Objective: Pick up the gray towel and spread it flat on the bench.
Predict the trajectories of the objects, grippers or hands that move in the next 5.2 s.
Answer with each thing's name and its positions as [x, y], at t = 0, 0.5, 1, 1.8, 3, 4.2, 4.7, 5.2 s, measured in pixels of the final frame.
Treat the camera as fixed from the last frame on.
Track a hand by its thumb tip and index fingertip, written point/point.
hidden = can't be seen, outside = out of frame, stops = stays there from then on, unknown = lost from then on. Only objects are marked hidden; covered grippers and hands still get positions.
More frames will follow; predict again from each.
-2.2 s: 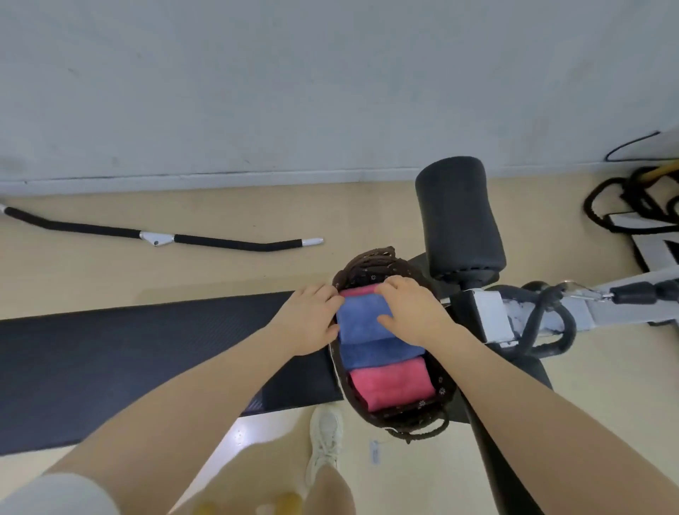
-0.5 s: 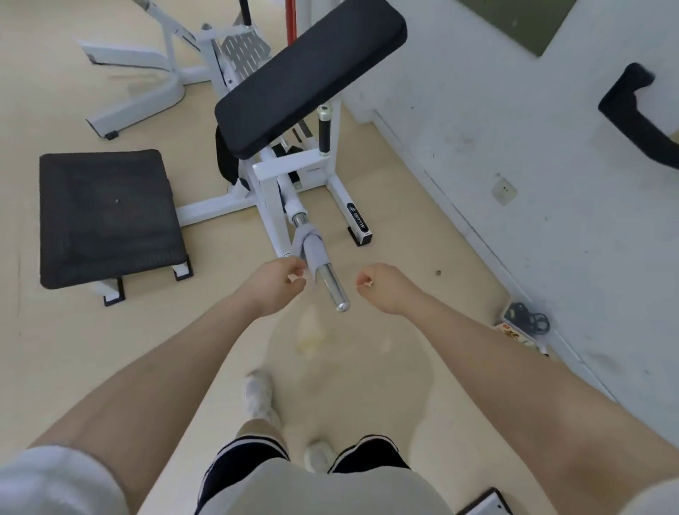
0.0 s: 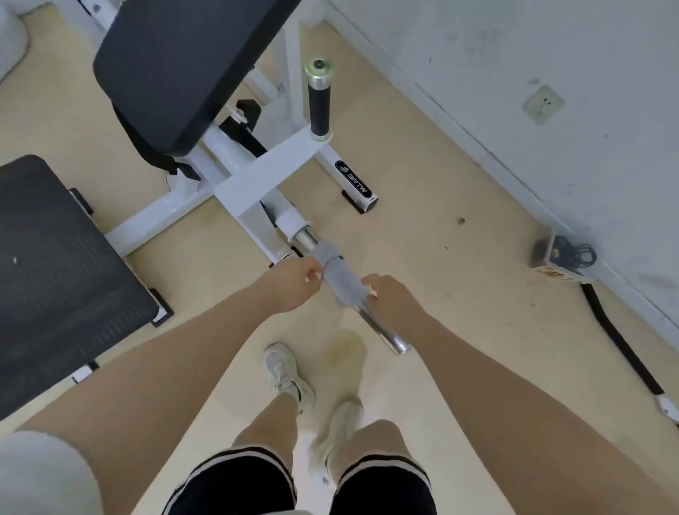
gray towel: [339, 276] [340, 273] [373, 301] outside outside outside outside outside
left hand: [317, 273]/[321, 268] [321, 268]/[329, 269] [377, 254]/[385, 245] outside outside outside outside outside
right hand: [370, 294]/[363, 278] [361, 304]/[364, 287] [392, 260]/[395, 268] outside outside outside outside outside

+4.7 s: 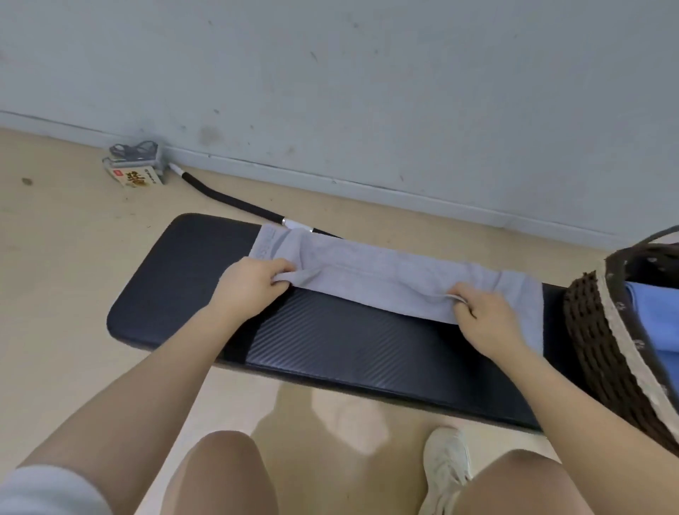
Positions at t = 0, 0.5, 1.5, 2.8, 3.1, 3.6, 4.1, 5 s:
gray towel: [395, 279] [366, 342] [287, 368] [256, 343] [298, 333] [300, 326] [309, 328] [316, 316]
left hand: [287, 272]/[294, 266] [183, 371]/[214, 363] [178, 309]/[163, 319] [83, 347]/[75, 314] [267, 339]/[285, 322] [437, 359]/[428, 317] [435, 330]/[424, 292] [435, 295]/[419, 284]
right hand: [457, 298]/[447, 299] [430, 404]/[455, 429] [231, 266]/[228, 262] [203, 242]/[186, 208] [322, 273]/[317, 257] [503, 387]/[513, 396] [525, 346]/[528, 328] [472, 320]/[483, 291]

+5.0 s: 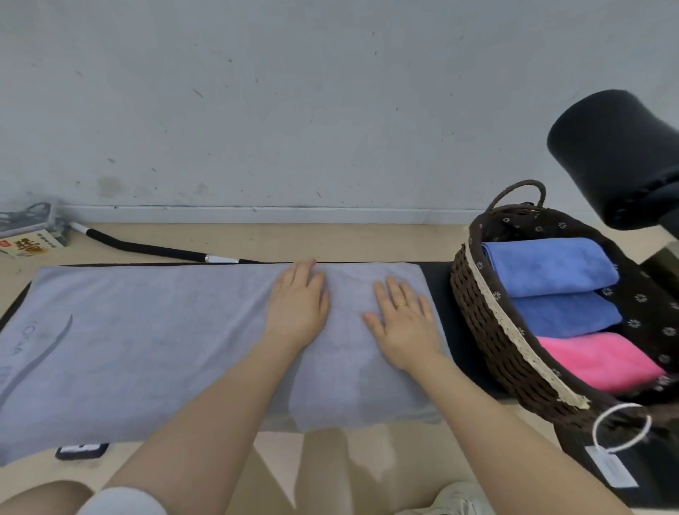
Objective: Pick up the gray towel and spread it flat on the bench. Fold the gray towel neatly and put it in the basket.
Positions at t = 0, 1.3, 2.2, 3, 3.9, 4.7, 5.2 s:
gray towel: [207, 345] [215, 376] [129, 358] [87, 406] [152, 393] [196, 441] [311, 404]
left hand: [328, 294]/[318, 288] [341, 436]/[357, 383] outside [91, 411]/[57, 426] [174, 411]/[185, 418] [206, 375]/[209, 399] [157, 302]/[183, 295]
right hand: [367, 311]/[378, 280] [405, 404]/[416, 417] [74, 410]/[63, 425] [96, 388]/[96, 388] [192, 408]/[172, 414] [218, 431]/[224, 389] [404, 382]/[362, 359]

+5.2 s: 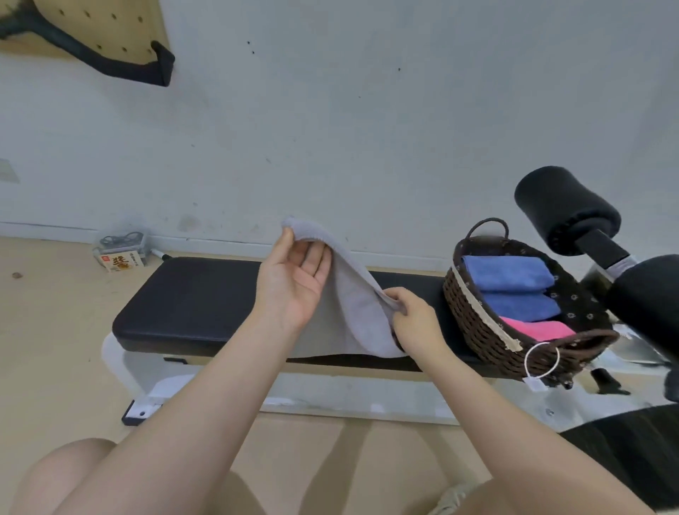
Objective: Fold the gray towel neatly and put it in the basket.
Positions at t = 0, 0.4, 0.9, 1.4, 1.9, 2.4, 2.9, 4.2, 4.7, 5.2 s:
gray towel: [348, 299] [369, 312] [376, 288] [364, 183] [349, 278] [351, 315] [357, 328] [354, 320] [347, 316] [356, 318]
left hand: [295, 226]/[307, 223] [305, 215]/[318, 207] [274, 191]/[281, 190] [275, 148]/[282, 149] [272, 289]/[274, 291] [263, 352]/[277, 342] [276, 339]/[270, 348] [294, 286]/[285, 279] [330, 315]/[316, 284] [346, 328]/[322, 284]
right hand: [399, 310]/[375, 296] [475, 296]/[452, 285] [498, 228]/[491, 215] [459, 171]/[459, 162] [431, 296]/[422, 287] [436, 357]/[422, 355] [446, 349]/[452, 350] [420, 293]/[424, 291] [344, 313]/[349, 290] [408, 314]/[432, 304]

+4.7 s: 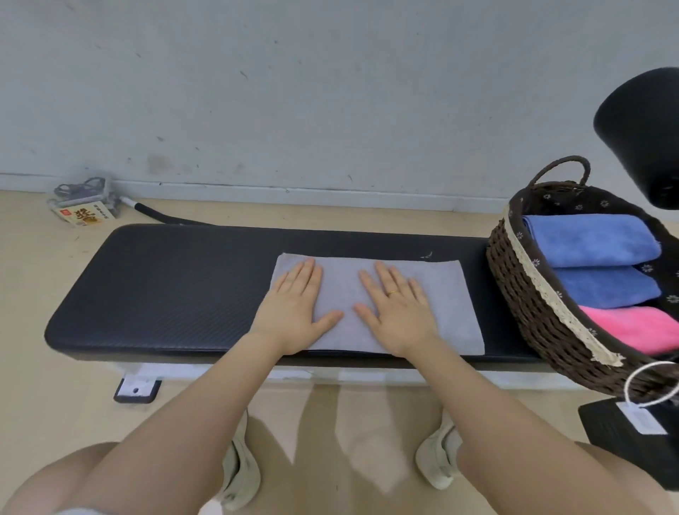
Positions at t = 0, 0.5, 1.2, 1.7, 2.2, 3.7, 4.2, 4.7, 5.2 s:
gray towel: [363, 305] [374, 305] [385, 296] [340, 294] [342, 296] [366, 296] [351, 302] [361, 309] [583, 258]
left hand: [340, 311]/[318, 260] [362, 323]/[326, 260] [434, 320]/[420, 264] [289, 274]/[305, 273] [306, 280]/[319, 272] [371, 296]/[343, 245] [340, 265]/[331, 227] [341, 285]/[326, 235] [536, 259]/[541, 223]
right hand: [358, 300]/[363, 266] [444, 298]/[474, 281] [435, 262]/[429, 244] [315, 269]/[313, 261] [335, 311]/[351, 263] [360, 283]/[363, 247] [366, 282]/[352, 281] [362, 323]/[372, 302] [615, 268]/[620, 222]

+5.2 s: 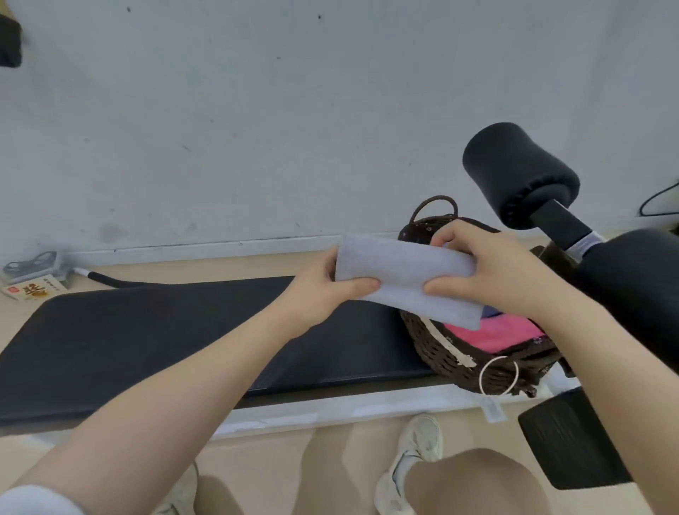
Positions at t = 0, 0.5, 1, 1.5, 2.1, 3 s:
gray towel: [408, 279] [485, 301] [474, 309] [472, 317] [473, 302] [464, 297]
left hand: [378, 285]/[380, 256] [468, 288]/[445, 269] [455, 300]/[446, 246] [462, 325]/[435, 266] [452, 301]/[435, 282] [439, 276]/[429, 267]
right hand: [425, 285]/[426, 250] [501, 293]/[514, 273] [478, 281]/[507, 241] [476, 315]/[484, 273] [493, 295]/[482, 271] [477, 276]/[473, 245]

